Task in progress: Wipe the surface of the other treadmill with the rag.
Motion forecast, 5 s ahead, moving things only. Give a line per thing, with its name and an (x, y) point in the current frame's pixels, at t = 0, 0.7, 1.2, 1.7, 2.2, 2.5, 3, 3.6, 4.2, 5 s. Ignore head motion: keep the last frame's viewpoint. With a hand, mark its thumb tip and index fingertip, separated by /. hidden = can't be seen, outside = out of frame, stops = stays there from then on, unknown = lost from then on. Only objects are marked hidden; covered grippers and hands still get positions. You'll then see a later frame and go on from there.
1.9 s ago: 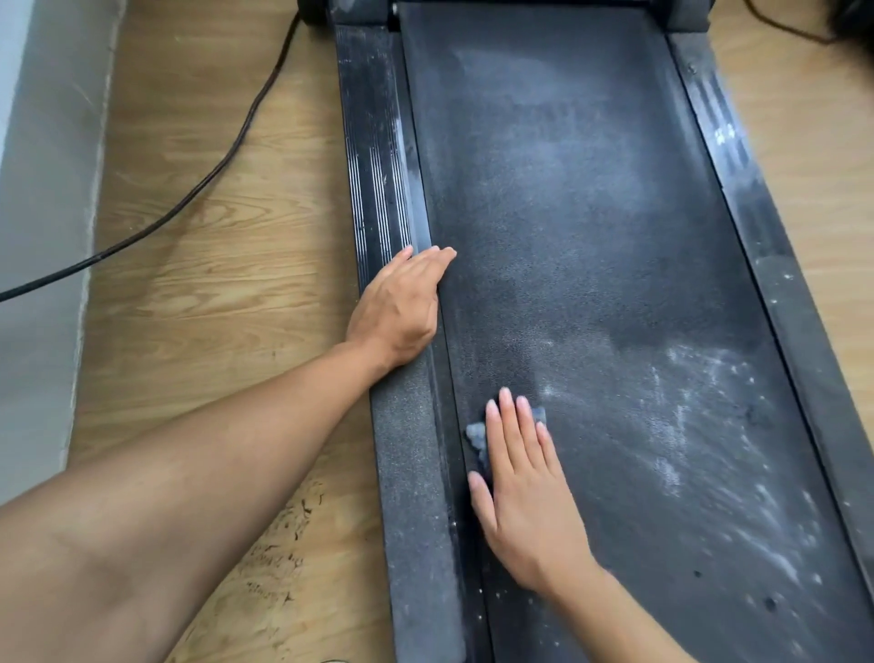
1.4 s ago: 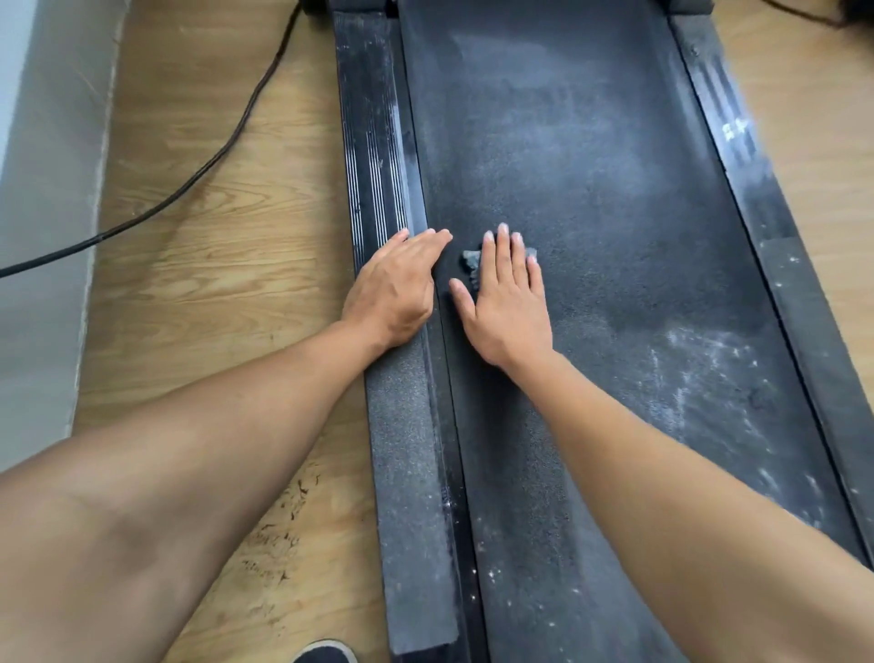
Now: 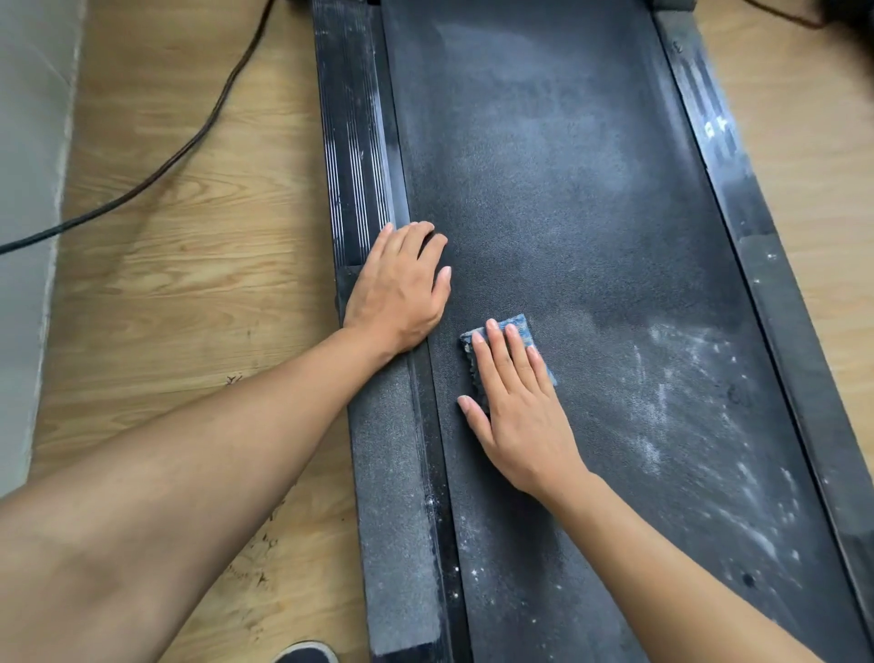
blue and gray striped rag: (500, 355) (493, 349) (484, 345) (481, 338) (481, 326) (489, 356) (484, 364) (499, 263) (519, 342) (547, 289)
left hand: (445, 265)/(437, 238) (444, 268)/(437, 239) (446, 268)/(438, 239) (445, 268)/(437, 241) (445, 269)/(437, 240) (445, 268)/(438, 240) (445, 268)/(438, 240) (444, 268)/(437, 240) (447, 266)/(436, 240) (448, 282)/(438, 240)
right hand: (466, 393)/(484, 334) (524, 375)/(496, 340) (494, 367)/(502, 344) (511, 354)/(496, 337) (482, 342)/(491, 322) (492, 376)/(488, 359) (500, 387)/(484, 342) (486, 295)/(499, 251) (464, 371)/(519, 313) (484, 321)/(548, 268)

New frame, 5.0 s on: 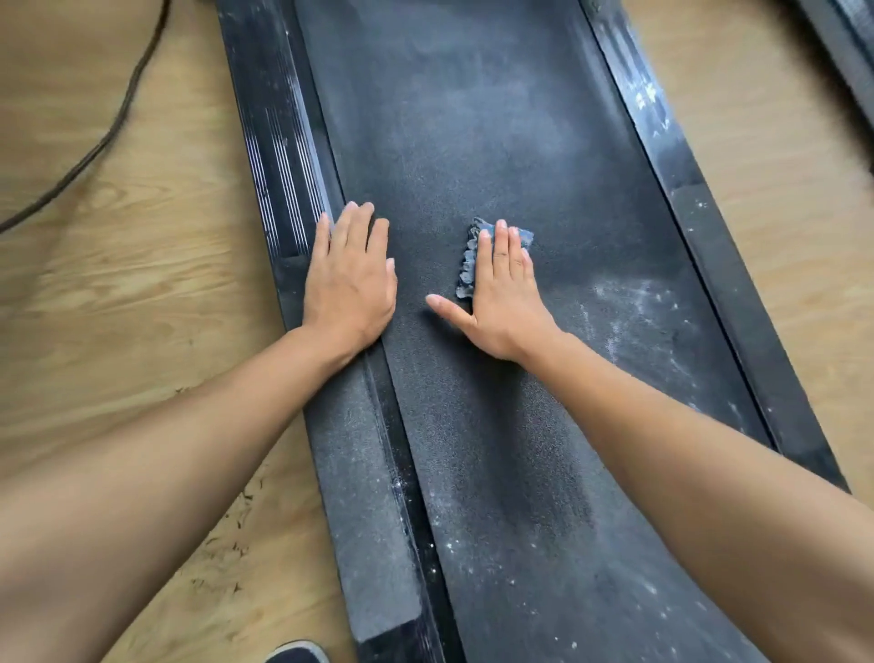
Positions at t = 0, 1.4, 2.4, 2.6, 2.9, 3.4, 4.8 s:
blue and gray striped rag: (492, 257) (576, 364) (644, 424) (639, 369) (636, 288) (628, 239) (596, 237)
left hand: (391, 261)/(377, 219) (466, 299)/(466, 254) (473, 301)/(470, 257) (474, 301)/(471, 256) (471, 302)/(468, 258) (475, 301)/(469, 258) (477, 303)/(473, 265)
right hand: (432, 296)/(492, 236) (508, 391)/(561, 335) (591, 477)/(627, 398) (578, 411)/(620, 341) (579, 332)/(623, 263) (588, 272)/(622, 210) (545, 247)/(588, 211)

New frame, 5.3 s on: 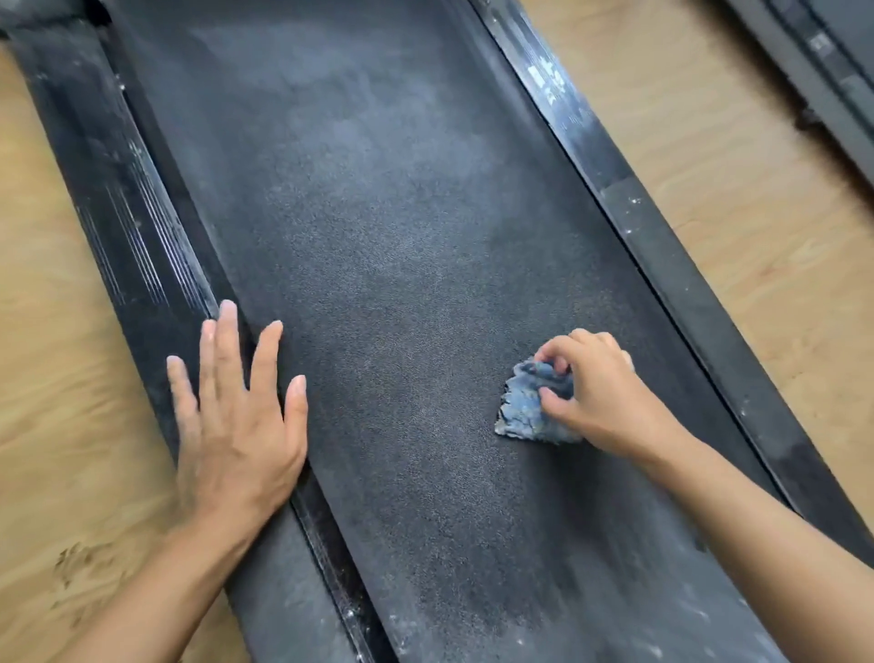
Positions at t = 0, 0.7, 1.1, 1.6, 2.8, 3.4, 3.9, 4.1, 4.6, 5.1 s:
blue and gray striped rag: (537, 403) (598, 282) (605, 273) (603, 273) (381, 443) (386, 469) (673, 366) (497, 458) (682, 377) (485, 509)
left hand: (293, 381)/(257, 329) (302, 400)/(277, 352) (286, 356)/(232, 285) (263, 420)/(223, 374) (208, 435)/(188, 391) (264, 419)/(166, 399) (264, 416)/(147, 409) (255, 407)/(145, 410) (258, 411)/(162, 415) (249, 411)/(143, 412)
right hand: (546, 394)/(533, 371) (612, 298)/(611, 275) (578, 296)/(590, 233) (549, 277)/(587, 235) (338, 522)/(335, 414) (320, 569)/(346, 442) (615, 380)/(655, 324) (418, 552)/(451, 420) (643, 401)/(670, 335) (480, 604)/(451, 496)

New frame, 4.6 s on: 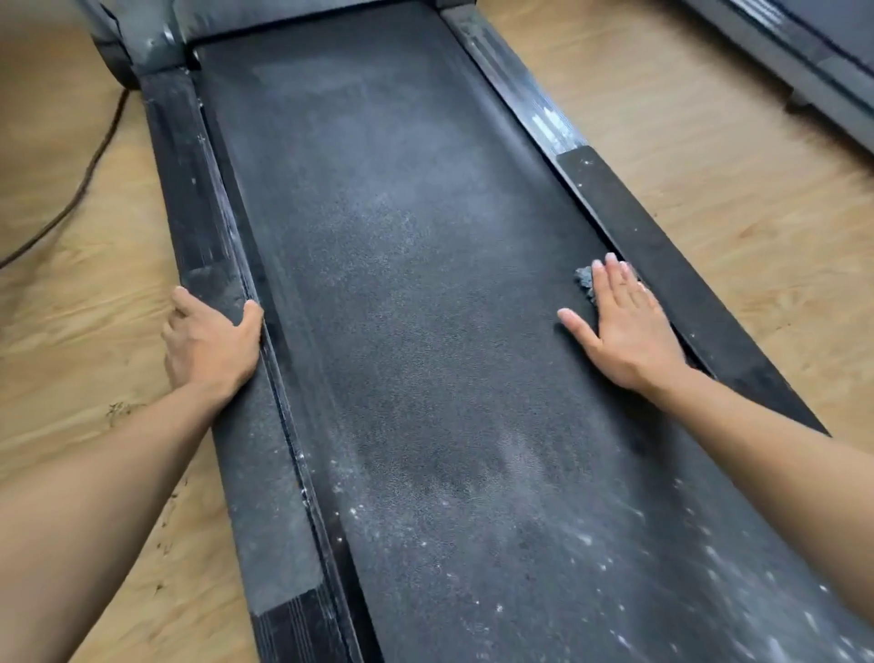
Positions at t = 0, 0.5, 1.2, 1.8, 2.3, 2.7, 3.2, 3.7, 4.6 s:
blue and gray striped rag: (612, 290) (416, 381) (416, 416) (362, 495) (638, 387) (504, 424) (378, 464) (392, 473) (446, 413)
left hand: (251, 302)/(184, 300) (244, 302)/(173, 297) (242, 304)/(178, 306) (243, 305)/(178, 302) (245, 304)/(181, 300) (247, 303)/(186, 300) (258, 306)/(174, 293) (373, 431)/(363, 398) (436, 380)/(427, 362)
right hand: (567, 303)/(609, 262) (404, 460)/(390, 372) (383, 492)/(397, 396) (298, 609)/(320, 488) (554, 409)/(612, 352) (469, 503)/(480, 411) (331, 558)/(350, 452) (478, 475)/(468, 452) (486, 389)/(488, 383)

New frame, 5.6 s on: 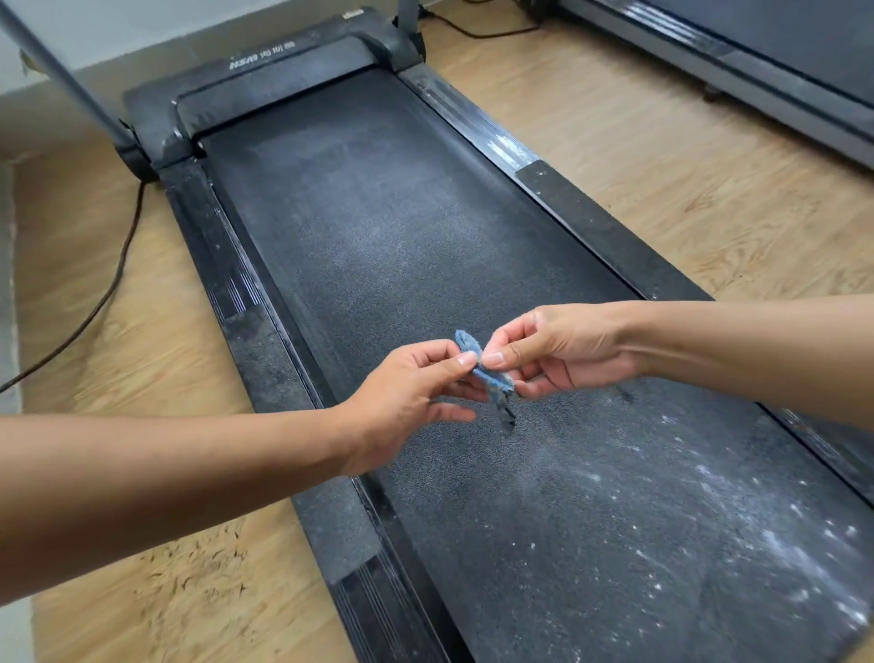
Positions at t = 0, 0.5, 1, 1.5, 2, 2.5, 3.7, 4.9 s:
blue and gray striped rag: (488, 373) (485, 385) (478, 390) (453, 342) (452, 346) (480, 387) (402, 399) (479, 626)
left hand: (473, 357)/(476, 374) (442, 397)/(446, 371) (488, 381)/(489, 350) (460, 346)/(445, 309) (444, 341)/(435, 323) (477, 361)/(474, 359) (332, 434)/(286, 418) (329, 430)/(286, 413)
right hand: (486, 366)/(488, 365) (475, 325)/(475, 326) (483, 267)/(478, 320) (490, 332)/(472, 329) (489, 317)/(481, 317) (491, 377)/(499, 371) (426, 419)/(422, 403) (491, 616)/(458, 589)

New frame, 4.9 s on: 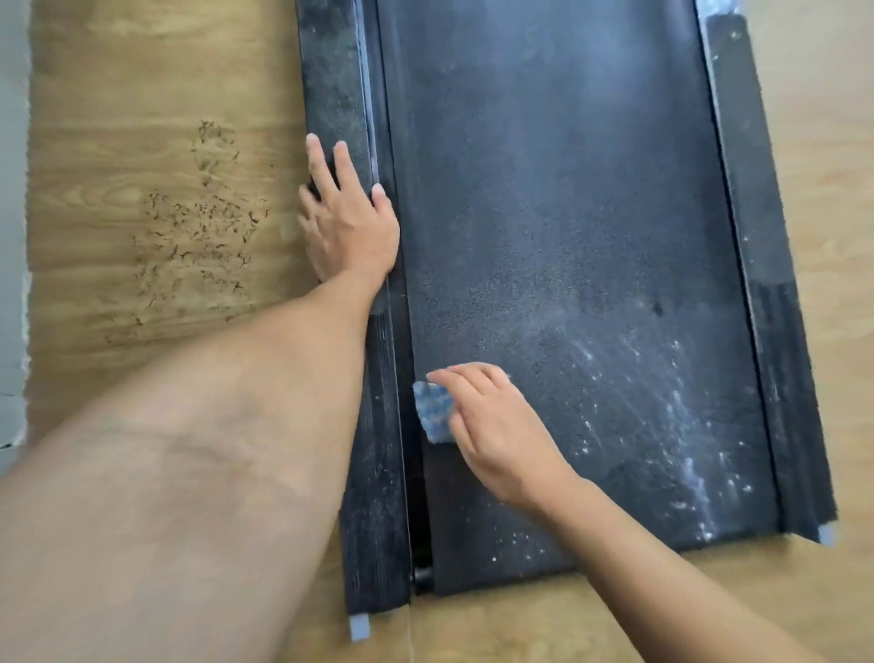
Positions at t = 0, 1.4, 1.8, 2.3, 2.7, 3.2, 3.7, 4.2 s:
blue and gray striped rag: (441, 410) (447, 280) (439, 273) (449, 370) (447, 287) (445, 243) (489, 353) (531, 426)
left hand: (370, 191)/(333, 151) (354, 295)/(304, 266) (352, 293)/(300, 263) (351, 294)/(303, 264) (346, 298)/(302, 266) (348, 295)/(302, 263) (348, 296)/(302, 263) (385, 307)/(372, 259)
right hand: (458, 406)/(434, 379) (405, 313)/(432, 253) (425, 303)/(425, 252) (403, 393)/(430, 336) (433, 317)/(434, 263) (407, 262)/(440, 219) (432, 372)/(482, 314) (488, 449)/(518, 389)

